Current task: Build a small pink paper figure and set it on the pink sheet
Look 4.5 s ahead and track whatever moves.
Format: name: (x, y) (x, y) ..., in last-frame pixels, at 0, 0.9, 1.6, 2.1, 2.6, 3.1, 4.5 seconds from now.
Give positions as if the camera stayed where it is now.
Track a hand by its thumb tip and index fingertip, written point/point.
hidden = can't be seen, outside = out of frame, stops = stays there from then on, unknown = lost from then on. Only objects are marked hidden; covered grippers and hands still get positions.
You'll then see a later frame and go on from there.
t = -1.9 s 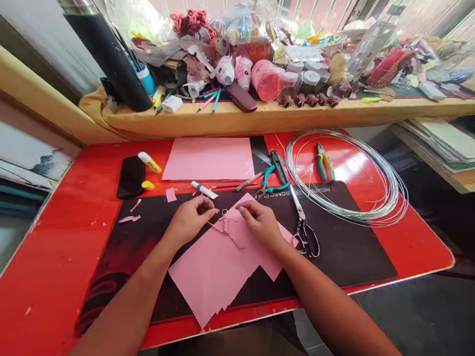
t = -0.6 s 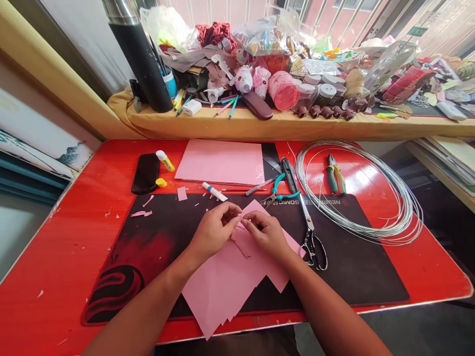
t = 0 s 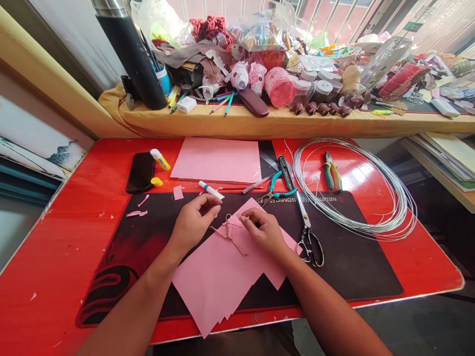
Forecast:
tiny pink paper strip: (243, 218) (229, 215) (231, 220) (248, 227) (249, 233) (248, 233) (255, 238)
left hand: (220, 206)/(220, 204) (226, 213)/(227, 210) (227, 217)/(228, 219) (228, 217)/(229, 215) (228, 216)/(229, 214) (211, 201)/(210, 198) unknown
right hand: (242, 217)/(240, 222) (235, 217)/(236, 223) (236, 219)/(234, 223) (258, 230)/(252, 231) (257, 235)/(252, 233) (258, 238)/(250, 236) (260, 239)/(255, 239)

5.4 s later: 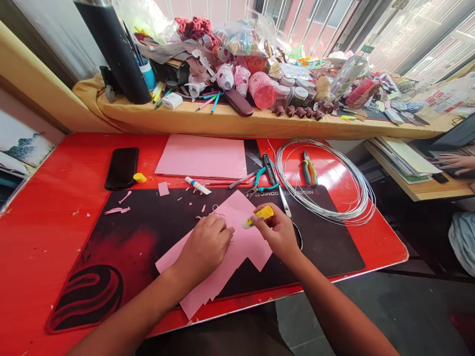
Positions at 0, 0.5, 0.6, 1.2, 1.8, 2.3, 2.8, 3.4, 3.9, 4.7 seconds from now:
yellow and white glue stick: (259, 217) (249, 217) (246, 218) (252, 219) (251, 221) (244, 218) (264, 220) (266, 221) (266, 222) (258, 222)
left hand: (228, 233)/(233, 233) (228, 233)/(232, 231) (228, 233)/(233, 229) (228, 236)/(230, 234) (227, 236)/(230, 236) (227, 237)/(231, 237) (229, 229)/(228, 235) (235, 231)/(236, 236) (234, 224)/(237, 227) (226, 226)/(227, 229)
right hand: (251, 216)/(255, 215) (240, 220)/(243, 219) (238, 221)/(240, 219) (244, 221)/(246, 220) (242, 221)/(244, 220) (237, 219)/(238, 219) (258, 220)/(261, 221) (258, 220)/(260, 221) (260, 220)/(262, 221) (250, 222)/(253, 221)

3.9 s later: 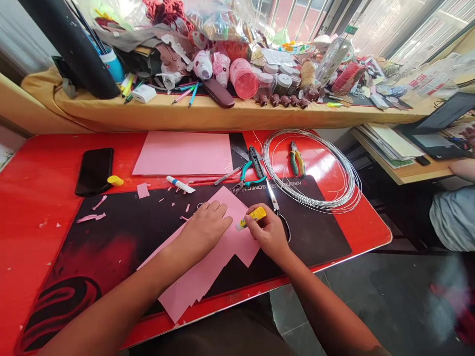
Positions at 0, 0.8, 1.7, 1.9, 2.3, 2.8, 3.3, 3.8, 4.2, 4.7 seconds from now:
yellow and white glue stick: (252, 218) (244, 218) (232, 218) (243, 216) (233, 218) (236, 214) (233, 215) (236, 218) (236, 219) (229, 215)
left hand: (221, 222)/(225, 225) (211, 224)/(214, 228) (213, 226)/(215, 229) stops
right hand: (246, 216)/(248, 217) (235, 219)/(239, 218) (224, 219)/(227, 218) (232, 217)/(236, 217) (224, 220)/(226, 219) (227, 217)/(230, 216) (224, 218)/(227, 216) (226, 221)/(228, 219) (227, 221)/(229, 220) (220, 217)/(223, 215)

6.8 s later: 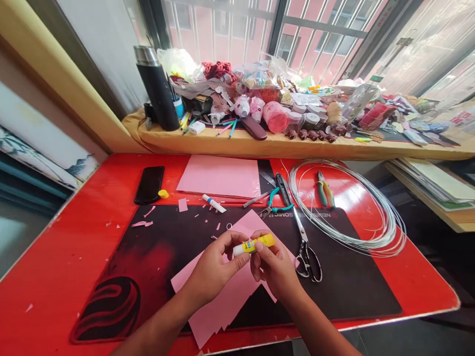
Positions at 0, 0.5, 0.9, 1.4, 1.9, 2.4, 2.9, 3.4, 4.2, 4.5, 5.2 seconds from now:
small wire figure wrapped in pink paper: (229, 228) (229, 228) (229, 228) (229, 228) (229, 228) (229, 228) (229, 228) (229, 238) (227, 241) (221, 242) (215, 250)
yellow and white glue stick: (253, 245) (233, 245) (209, 231) (203, 233) (194, 229) (160, 177) (168, 174) stops
tiny pink paper strip: hidden hidden hidden hidden (247, 245) (243, 239) (248, 241) (245, 242) (239, 238) (234, 238) (230, 240)
left hand: (248, 254)/(249, 243) (222, 248)/(223, 238) (202, 237)/(203, 228) (202, 238)/(198, 229) (192, 230)/(189, 222) (162, 179)/(159, 177) (170, 174)/(160, 163) (223, 223)/(230, 223) (225, 223)/(226, 228) (219, 223)/(221, 229) (216, 229)/(218, 232)
right hand: (255, 241)/(251, 241) (254, 241)/(248, 243) (254, 243)/(249, 247) (275, 235)/(272, 240) (251, 246)/(248, 247) (248, 241)/(246, 243) (250, 243)/(247, 244) (249, 243)/(246, 244) (244, 241)/(240, 240) (240, 240)/(236, 238) (236, 241)/(231, 237)

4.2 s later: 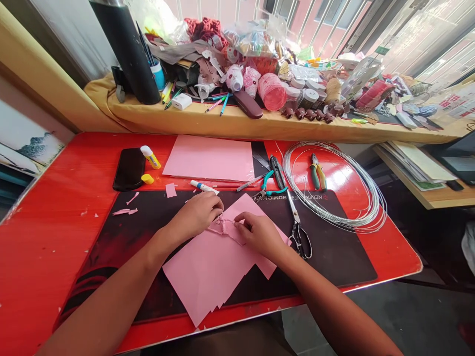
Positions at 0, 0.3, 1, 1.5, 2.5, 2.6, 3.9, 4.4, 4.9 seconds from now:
small wire figure wrapped in pink paper: (222, 226) (217, 228) (212, 236) (213, 235) (218, 233) (219, 233) (222, 238) stops
tiny pink paper strip: (234, 222) (229, 223) (224, 225) (225, 227) (236, 233) (236, 233) (225, 242) stops
left hand: (219, 208)/(221, 213) (213, 208)/(215, 214) (209, 214)/(212, 218) (210, 215)/(212, 220) (215, 216)/(220, 214) (216, 217)/(221, 215) (224, 223)/(231, 217) stops
right hand: (239, 225)/(235, 224) (235, 224)/(230, 223) (231, 225)/(226, 222) (231, 225)/(227, 225) (242, 233)/(241, 235) (241, 233)/(241, 235) (234, 243)/(228, 247) stops

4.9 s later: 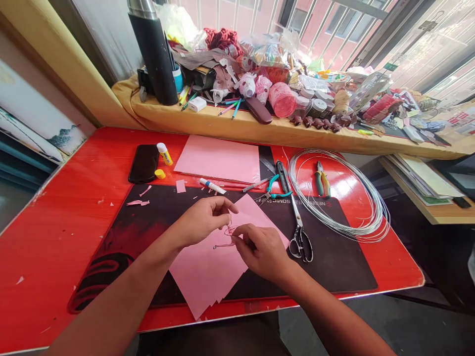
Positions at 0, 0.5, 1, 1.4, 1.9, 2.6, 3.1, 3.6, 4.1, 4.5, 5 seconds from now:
small wire figure wrapped in pink paper: (229, 232) (229, 232) (229, 233) (229, 232) (230, 231) (232, 230) (232, 226) (233, 228) (244, 229) (249, 228) (249, 232)
left hand: (232, 219)/(237, 214) (233, 218)/(238, 213) (232, 218)/(237, 212) (232, 217)/(237, 212) (233, 217)/(238, 212) (236, 217)/(240, 212) (237, 213)/(240, 207) (237, 215)/(238, 208) (241, 220)/(242, 205) (244, 226)/(244, 219) (239, 225)/(241, 227)
right hand: (238, 236)/(233, 238) (239, 238)/(234, 240) (238, 238)/(233, 240) (234, 240)/(231, 242) (234, 236)/(232, 236) (234, 235)/(232, 233) (237, 230)/(234, 231) (239, 231)/(234, 233) (243, 224)/(242, 226) stops

